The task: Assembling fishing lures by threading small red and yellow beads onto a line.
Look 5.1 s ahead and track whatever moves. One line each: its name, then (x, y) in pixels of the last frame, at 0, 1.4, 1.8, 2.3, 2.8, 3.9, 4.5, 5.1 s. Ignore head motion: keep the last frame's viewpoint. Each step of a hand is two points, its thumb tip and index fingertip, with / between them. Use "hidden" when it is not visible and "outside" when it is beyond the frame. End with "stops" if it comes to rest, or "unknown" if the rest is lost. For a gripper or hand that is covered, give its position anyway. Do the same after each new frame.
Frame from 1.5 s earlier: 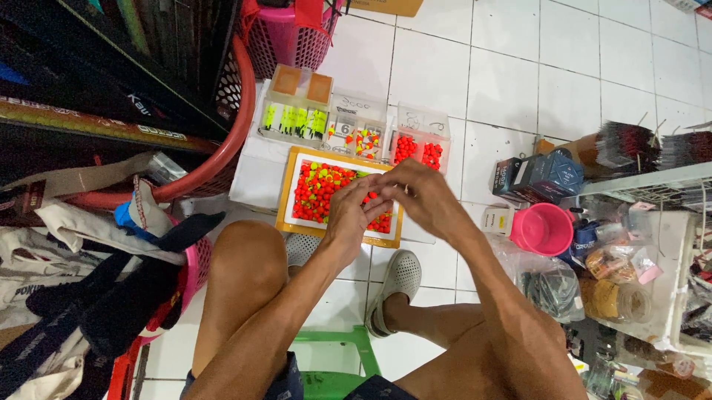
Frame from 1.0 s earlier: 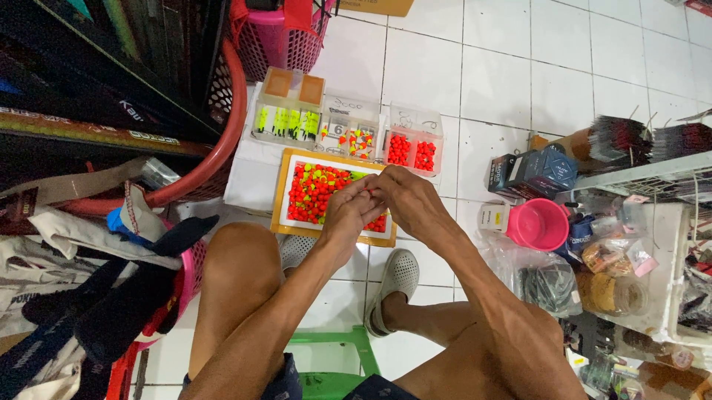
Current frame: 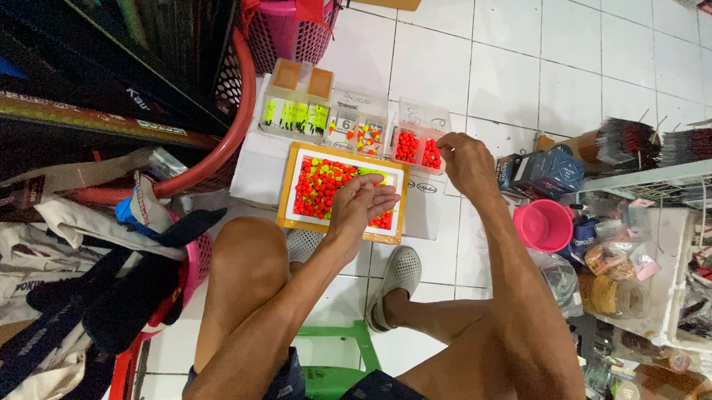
left hand: (369, 185)/(381, 177) (371, 183)/(380, 174) (367, 183)/(381, 178) (368, 184)/(378, 174) (359, 176)/(374, 175) (337, 161)/(350, 153) stops
right hand: (447, 153)/(438, 146) (415, 168)/(405, 157) (455, 148)/(451, 144) (464, 150)/(458, 143) (367, 202)/(359, 190) (446, 154)/(439, 143) (391, 194)/(391, 185) (399, 190)/(398, 183)

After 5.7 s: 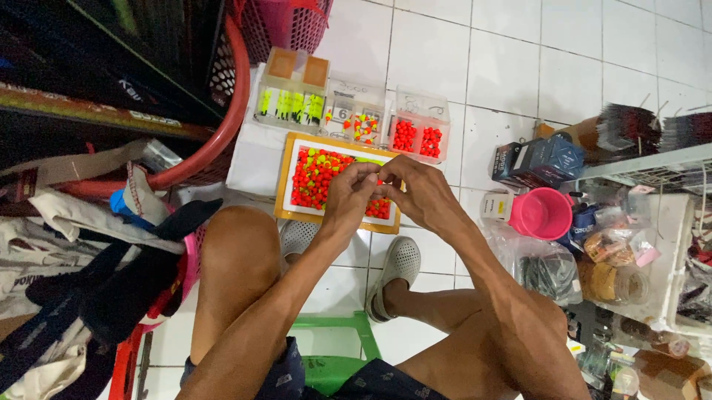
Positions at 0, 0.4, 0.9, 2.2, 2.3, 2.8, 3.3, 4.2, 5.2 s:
small red fishing float: hidden hidden hidden hidden hidden hidden hidden (369, 161) (426, 137)
left hand: (375, 176)/(381, 168) (370, 180)/(377, 173) (341, 184)/(354, 179) (292, 165)/(304, 157) (287, 164)/(300, 155) (292, 163)/(303, 154) (302, 166)/(313, 157) (321, 172)/(333, 165) (324, 174)/(335, 165)
right hand: (382, 189)/(382, 179) (380, 193)/(379, 187) (436, 185)/(433, 177) (437, 133)/(436, 123) (433, 134)/(432, 123) (350, 186)/(347, 170) (358, 180)/(354, 175) (376, 160)/(367, 158) (429, 136)/(426, 128)

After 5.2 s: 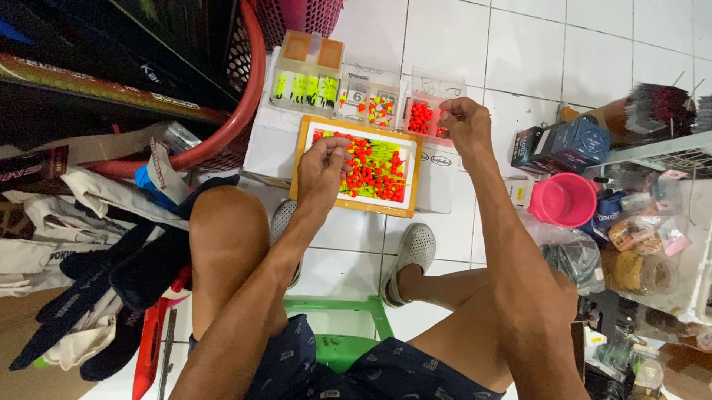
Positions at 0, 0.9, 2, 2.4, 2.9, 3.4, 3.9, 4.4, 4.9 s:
small red and yellow fishing float: hidden hidden (380, 157) (365, 167) (367, 172) (373, 131) hidden hidden hidden
left hand: (339, 152)/(349, 143) (339, 151)/(350, 144) (344, 154)/(354, 146) (357, 161)/(367, 157) (358, 167)/(360, 163) (373, 199)/(373, 206) (369, 201)/(370, 208) (379, 231)/(379, 233) (376, 229)/(377, 228)
right hand: (446, 116)/(442, 108) (391, 169)/(373, 170) (385, 160)/(379, 156) (366, 171)/(361, 170) (362, 178)/(360, 171) (372, 140)/(374, 134) (387, 98)/(386, 88) (407, 161)/(394, 153) (390, 168)/(380, 162)

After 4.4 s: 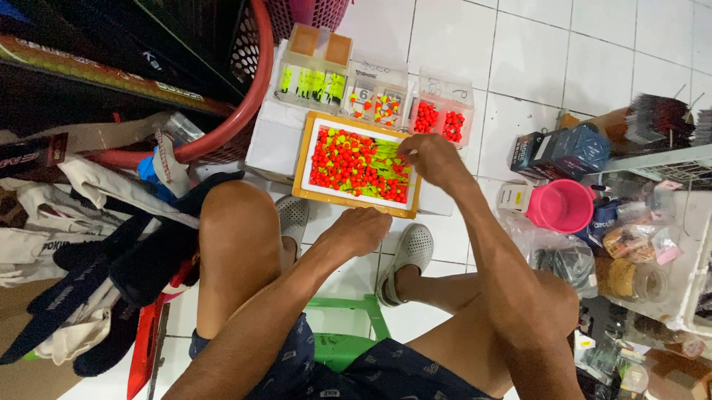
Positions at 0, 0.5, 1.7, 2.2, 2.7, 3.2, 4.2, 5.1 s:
round yellow fishing float: hidden hidden (405, 134) (393, 157) (395, 155) (398, 160) (426, 127) (424, 156)
left hand: (382, 231)/(382, 233) (379, 229)/(381, 228) (380, 222)/(383, 222) (386, 160)/(389, 147) (379, 155)/(381, 160) (389, 165)/(392, 175) (383, 165)/(390, 169) (390, 170)/(396, 172)
right hand: (413, 162)/(400, 153) (395, 168)/(386, 162) (409, 139)/(399, 130) (398, 165)/(394, 151) (416, 149)/(406, 145) (405, 154)/(399, 147) (430, 134)/(423, 115) (421, 168)/(418, 146)

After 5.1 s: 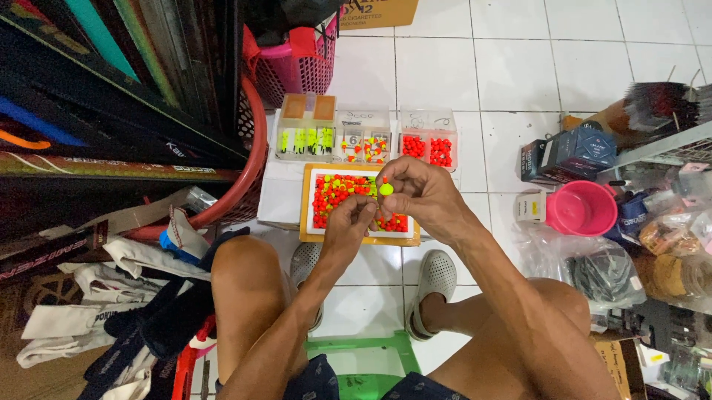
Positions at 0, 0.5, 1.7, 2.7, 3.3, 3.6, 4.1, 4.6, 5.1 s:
round yellow fishing float: (386, 189) (387, 174) hidden hidden hidden hidden hidden hidden hidden
small yellow fishing float: hidden hidden hidden hidden (366, 198) (368, 200) (369, 198) (380, 172) hidden
left hand: (371, 204)/(378, 206) (372, 205)/(378, 206) (363, 206)/(375, 207) (360, 203)/(371, 203) (368, 203)/(366, 194) (367, 204)/(367, 196) (364, 201)/(368, 191) (355, 199)/(358, 189) (359, 205)/(365, 197)
right hand: (384, 200)/(380, 181) (384, 183)/(384, 168) (407, 181)/(399, 176) (395, 190)/(387, 185) (370, 200)/(368, 191) (373, 188)/(370, 192) (376, 194)/(369, 189) (390, 172)/(386, 170) (394, 159)/(392, 159)

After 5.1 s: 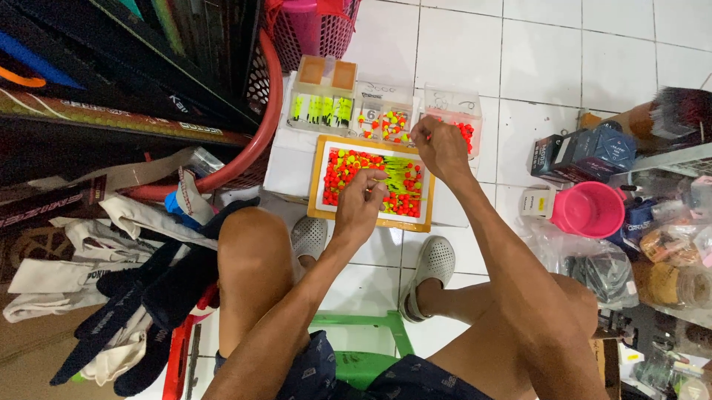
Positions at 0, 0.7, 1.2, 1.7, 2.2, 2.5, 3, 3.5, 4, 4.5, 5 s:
small red fishing float: hidden hidden hidden hidden hidden hidden (394, 176) (389, 176) (381, 177) (453, 133) hidden
left hand: (379, 184)/(385, 176) (373, 182)/(381, 172) (373, 181)/(380, 171) (373, 181)/(380, 171) (372, 180)/(379, 171) (373, 181)/(380, 172) (372, 184)/(379, 173) (382, 181)/(385, 171) (371, 172)/(377, 175) stops
right hand: (416, 139)/(414, 138) (414, 183)/(410, 173) (413, 183)/(410, 176) (413, 183)/(410, 178) (416, 184)/(412, 176) (416, 181)/(411, 176) (397, 181)/(394, 176) (389, 180)/(389, 182) (380, 188)/(379, 176) (454, 136)/(449, 128) (466, 125)/(457, 113)

